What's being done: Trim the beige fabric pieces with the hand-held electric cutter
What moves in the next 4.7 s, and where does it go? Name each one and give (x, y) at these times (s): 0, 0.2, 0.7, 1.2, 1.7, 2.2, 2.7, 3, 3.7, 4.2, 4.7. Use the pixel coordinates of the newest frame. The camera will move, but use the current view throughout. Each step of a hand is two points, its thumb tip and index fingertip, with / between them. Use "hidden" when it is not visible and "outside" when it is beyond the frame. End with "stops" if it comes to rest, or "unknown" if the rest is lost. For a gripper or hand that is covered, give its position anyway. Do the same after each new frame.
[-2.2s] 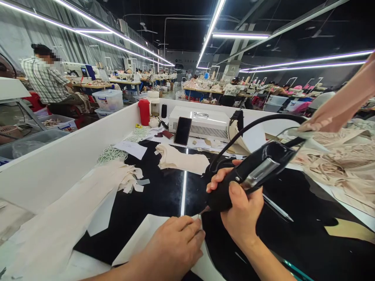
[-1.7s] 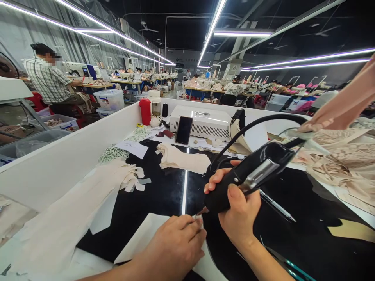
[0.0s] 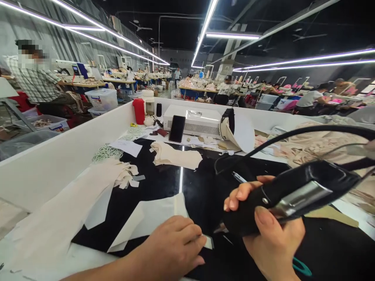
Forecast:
black hand-held electric cutter: (293, 195) (295, 199) (296, 204) (292, 203) (297, 209) (300, 214) (290, 216) (296, 214) stops
beige fabric piece: (155, 220) (155, 220) (154, 221) (154, 220) (153, 219) (154, 220) (155, 223) (155, 225) (155, 228) (157, 229) (157, 225)
left hand: (207, 262)/(205, 243) (207, 262)/(207, 243) (205, 258)/(204, 247) (205, 260)/(203, 247) (206, 257)/(203, 245) (202, 254)/(200, 246) (201, 263)/(196, 255) (205, 265)/(199, 257) (207, 272)/(197, 266) (209, 276)/(199, 271) (207, 269)/(197, 265)
right hand: (255, 200)/(260, 182) (257, 201)/(261, 182) (258, 212)/(260, 189) (255, 212)/(258, 189) (265, 217)/(263, 191) (269, 215)/(270, 191) (267, 213)/(273, 191) (266, 215)/(272, 192) (260, 210)/(268, 188) (257, 210)/(266, 188) (261, 206)/(273, 188)

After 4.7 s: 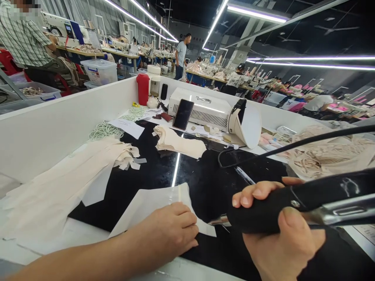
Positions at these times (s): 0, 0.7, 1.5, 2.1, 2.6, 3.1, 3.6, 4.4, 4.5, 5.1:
black hand-held electric cutter: (308, 205) (300, 210) (307, 210) (268, 168) (248, 165) (239, 163) (239, 168) (234, 175) (234, 174) (257, 173)
beige fabric piece: (155, 203) (156, 202) (155, 200) (175, 206) (161, 216) (158, 216) (157, 217) (154, 220) (154, 219) (170, 206)
left hand: (199, 243)/(190, 239) (199, 238)/(192, 235) (199, 237)/(193, 235) (169, 215)/(167, 226) (179, 213)/(192, 195) (174, 215)/(189, 200) (173, 215)/(195, 198) (172, 217)/(195, 195) (172, 217)/(195, 194) (164, 211)/(172, 217)
right hand: (273, 196)/(283, 181) (271, 209)/(275, 187) (275, 208)/(282, 190) (242, 165)/(253, 159) (226, 163)/(232, 163) (218, 164)/(227, 161) (218, 168)/(224, 167) (209, 179)/(217, 176) (209, 178)/(216, 174) (228, 173)/(234, 174)

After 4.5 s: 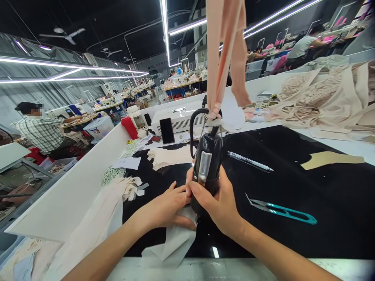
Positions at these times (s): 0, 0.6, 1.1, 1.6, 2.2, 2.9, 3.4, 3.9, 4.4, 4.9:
black hand-held electric cutter: (207, 168) (218, 160) (211, 168) (228, 170) (197, 151) (192, 152) (197, 152) (195, 157) (203, 157) (200, 161)
beige fabric piece: (175, 240) (185, 220) (176, 227) (176, 236) (177, 241) (181, 237) (179, 238) (179, 239) (179, 240) (179, 242)
left hand: (192, 231)/(205, 199) (180, 227)/(190, 231) (173, 203)/(183, 200) (176, 210)/(183, 207) (177, 212)/(185, 209) (178, 213)/(187, 208) (176, 213)/(186, 211) (177, 216)/(185, 212) (184, 219)/(190, 220) (181, 223)/(190, 221)
right hand: (187, 181)/(195, 174) (194, 170)/(205, 168) (190, 176)/(196, 171) (207, 184)/(210, 167) (181, 161)/(190, 150) (175, 163)/(184, 152) (177, 164)/(186, 153) (178, 167)/(186, 157) (183, 168)/(192, 156) (181, 171)/(188, 160)

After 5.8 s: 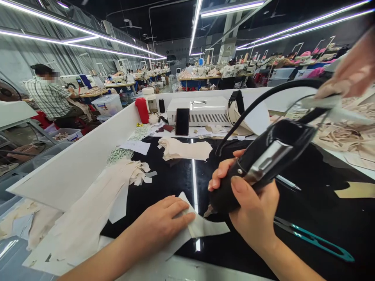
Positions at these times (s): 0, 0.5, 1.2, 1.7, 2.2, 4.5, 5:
black hand-held electric cutter: (261, 162) (294, 184) (265, 172) (263, 170) (258, 165) (303, 158) (303, 158)
beige fabric piece: (182, 235) (169, 219) (167, 215) (168, 214) (169, 216) (179, 216) (187, 160)
left hand: (182, 218)/(194, 218) (197, 231)/(208, 229) (192, 228)/(204, 227) (190, 227)/(205, 227) (193, 230)/(209, 229) (188, 191)/(187, 193) (175, 141)/(179, 139)
right hand: (225, 173)/(234, 159) (253, 193)/(261, 174) (227, 181)/(237, 165) (224, 177)/(234, 163) (219, 176)/(230, 163) (197, 187)/(195, 190) (191, 162)/(189, 165)

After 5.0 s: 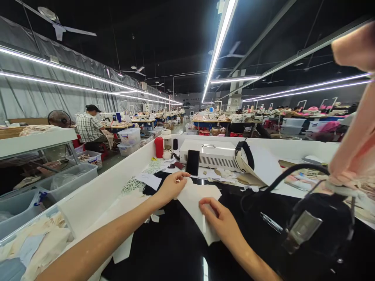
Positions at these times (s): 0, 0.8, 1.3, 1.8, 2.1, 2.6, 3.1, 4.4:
beige fabric piece: (196, 203) (196, 193) (193, 193) stops
beige fabric piece: hidden hidden hidden hidden hidden (107, 241) (119, 238) (164, 246)
left hand: (186, 180)/(190, 178) (186, 182)/(184, 179) (192, 183)/(194, 180) (190, 194)/(190, 185) (189, 189)/(189, 180) (138, 198)/(135, 201) (143, 201)/(142, 197) (172, 218)/(168, 226)
right hand: (200, 205)/(198, 208) (212, 187)/(214, 185) (205, 195)/(200, 192) (203, 197)/(200, 194) (201, 200)/(198, 195) (188, 237)/(181, 237) (183, 249)/(178, 251) (172, 239)/(167, 232)

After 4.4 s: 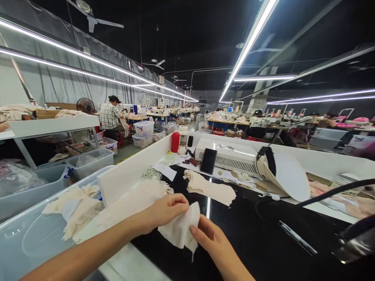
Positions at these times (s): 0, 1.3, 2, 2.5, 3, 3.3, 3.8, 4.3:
black hand-held electric cutter: (359, 242) (359, 242) (359, 242) (359, 242) (359, 242) (359, 242) (353, 229) (323, 227)
beige fabric piece: (182, 228) (187, 235) (206, 221) (187, 235) (186, 236) (183, 234) (189, 238) (191, 243)
left hand: (190, 206)/(184, 212) (197, 211)/(191, 221) (199, 220)/(198, 223) (204, 274)/(212, 267) (196, 277)/(210, 269) (200, 280)/(212, 272) outside/(215, 279) outside
right hand: (190, 224)/(183, 218) (185, 251)/(195, 261) (204, 228)/(202, 236) (215, 225)/(215, 221) (215, 234)/(214, 236) (281, 258)/(262, 242) (319, 237)/(363, 210) (275, 219)/(289, 212)

